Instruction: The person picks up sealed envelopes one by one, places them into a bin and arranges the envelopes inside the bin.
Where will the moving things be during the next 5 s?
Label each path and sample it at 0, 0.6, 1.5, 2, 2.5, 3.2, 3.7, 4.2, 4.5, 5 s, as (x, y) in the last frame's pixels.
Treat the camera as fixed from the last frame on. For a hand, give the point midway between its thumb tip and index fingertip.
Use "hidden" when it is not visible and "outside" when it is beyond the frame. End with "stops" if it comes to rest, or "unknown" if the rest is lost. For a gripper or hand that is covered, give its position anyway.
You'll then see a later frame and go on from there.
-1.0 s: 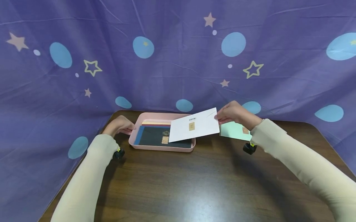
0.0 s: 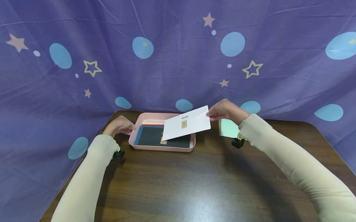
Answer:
white envelope: (186, 123) (178, 125) (170, 127) (168, 128) (165, 127) (162, 128) stops
right hand: (203, 115) (195, 118) (189, 121) (187, 122) (184, 122) (182, 122) (182, 123) (181, 124) (181, 125) (181, 127)

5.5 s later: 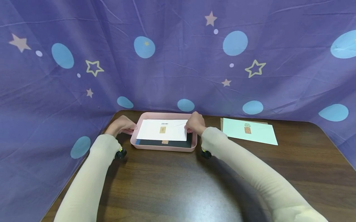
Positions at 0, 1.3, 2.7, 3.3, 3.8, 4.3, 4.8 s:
right hand: (183, 128) (183, 125) (219, 111) (246, 113) (257, 118) (262, 124) (263, 126)

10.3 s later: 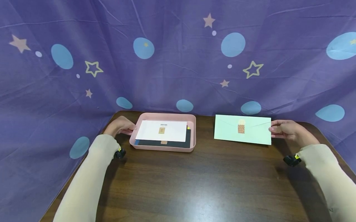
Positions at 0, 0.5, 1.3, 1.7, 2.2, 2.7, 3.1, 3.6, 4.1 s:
mint green envelope: (242, 129) (241, 128) (242, 124) (240, 118) (230, 115) (220, 116) (215, 116) (208, 119) (198, 125)
right hand: (264, 128) (263, 126) (265, 122) (263, 118) (254, 115) (243, 114) (238, 113) (229, 115) (217, 119)

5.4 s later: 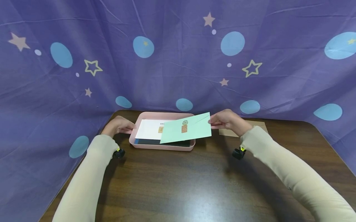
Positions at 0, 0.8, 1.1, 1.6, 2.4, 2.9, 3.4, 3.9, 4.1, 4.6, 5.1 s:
mint green envelope: (186, 128) (179, 127) (177, 127) (173, 126) (164, 127) (161, 128) (160, 130) (160, 131) stops
right hand: (204, 121) (197, 121) (194, 120) (190, 119) (182, 120) (179, 122) (178, 123) (179, 124) (179, 125) (180, 127) (182, 128)

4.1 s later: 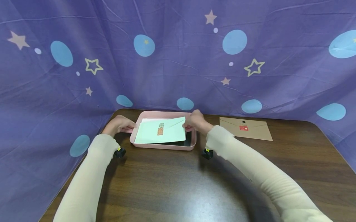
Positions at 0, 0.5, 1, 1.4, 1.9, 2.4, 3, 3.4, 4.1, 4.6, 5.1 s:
right hand: (180, 125) (181, 127) (182, 128) (183, 128) (183, 129) (182, 129) (182, 127) (184, 123) (197, 117) (219, 110) (242, 107)

